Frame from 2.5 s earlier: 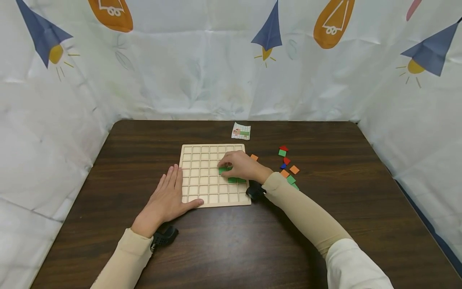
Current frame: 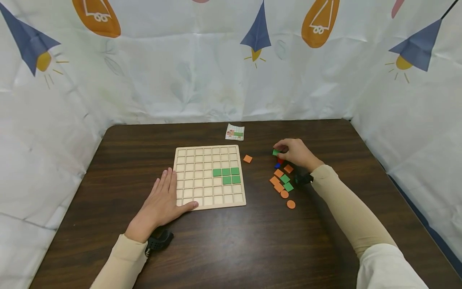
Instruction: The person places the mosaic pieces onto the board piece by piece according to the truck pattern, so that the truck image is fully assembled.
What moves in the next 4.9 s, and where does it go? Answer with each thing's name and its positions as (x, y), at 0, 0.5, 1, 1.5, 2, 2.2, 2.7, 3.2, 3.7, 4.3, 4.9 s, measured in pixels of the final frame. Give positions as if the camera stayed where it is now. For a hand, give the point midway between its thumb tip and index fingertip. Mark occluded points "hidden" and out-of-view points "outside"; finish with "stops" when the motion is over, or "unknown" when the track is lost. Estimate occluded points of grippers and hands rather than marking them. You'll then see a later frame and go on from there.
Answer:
green square tile: (276, 153) (274, 153) (272, 154) (272, 154) (270, 154) (267, 154) (259, 155) (248, 159) (236, 167) (224, 177) (219, 178)
right hand: (269, 153) (269, 152) (267, 153) (265, 155) (263, 155) (260, 154) (252, 156) (241, 161) (228, 169) (214, 178) (208, 180)

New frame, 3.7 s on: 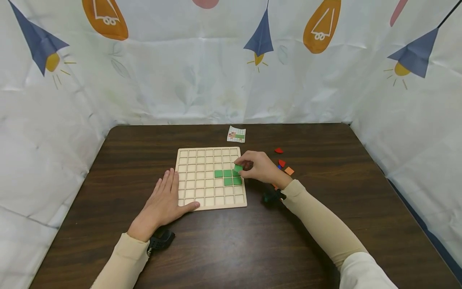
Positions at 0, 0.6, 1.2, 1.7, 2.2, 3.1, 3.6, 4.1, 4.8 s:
green square tile: (238, 169) (226, 177) (221, 179) stops
right hand: (230, 170) (216, 179) (210, 180) (210, 182) (210, 182) (219, 174) (238, 170) (255, 169) (270, 173)

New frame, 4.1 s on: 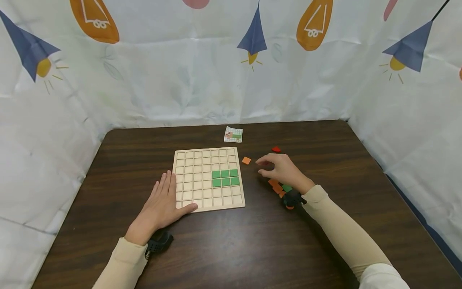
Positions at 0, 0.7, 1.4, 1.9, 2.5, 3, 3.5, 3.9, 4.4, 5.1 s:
green square tile: (282, 179) (282, 179) (283, 179) (284, 179) (284, 179) (284, 177) (277, 175) (267, 171) (257, 170) (238, 171)
right hand: (252, 169) (267, 173) (274, 181) (277, 182) (276, 181) (276, 179) (269, 176) (259, 173) (248, 173) (229, 173)

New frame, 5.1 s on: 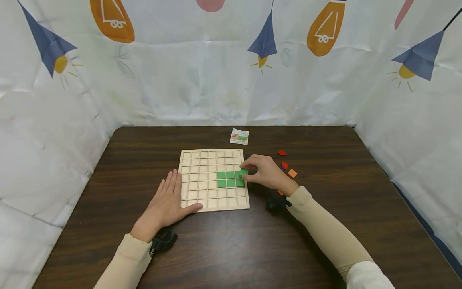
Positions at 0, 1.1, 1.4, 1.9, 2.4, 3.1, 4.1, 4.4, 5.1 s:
green square tile: (244, 172) (226, 169) (223, 170) (218, 172) (213, 174) stops
right hand: (235, 174) (215, 171) (212, 172) (207, 174) (201, 177) (201, 178) (216, 175) (225, 174) (244, 176)

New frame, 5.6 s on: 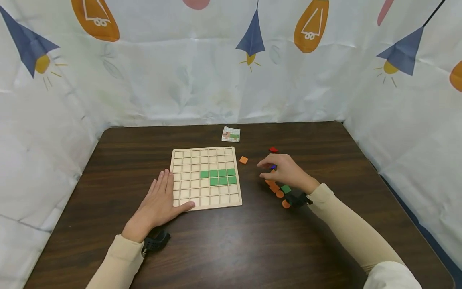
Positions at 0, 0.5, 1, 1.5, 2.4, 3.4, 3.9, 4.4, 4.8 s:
green square tile: (286, 189) (286, 189) (286, 189) (287, 189) (287, 188) (284, 183) (275, 179) (262, 176) (253, 176)
right hand: (253, 173) (267, 181) (276, 187) (279, 190) (279, 190) (277, 187) (267, 182) (254, 179) (245, 179)

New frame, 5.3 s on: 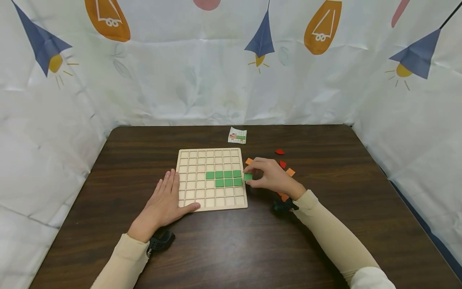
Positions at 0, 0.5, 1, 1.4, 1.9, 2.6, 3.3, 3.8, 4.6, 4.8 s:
green square tile: (248, 177) (236, 177) (226, 176) (217, 178) (212, 180) (210, 182) stops
right hand: (239, 180) (226, 179) (214, 179) (207, 181) (201, 184) (199, 186) (199, 187) (207, 184) (232, 176) (238, 174)

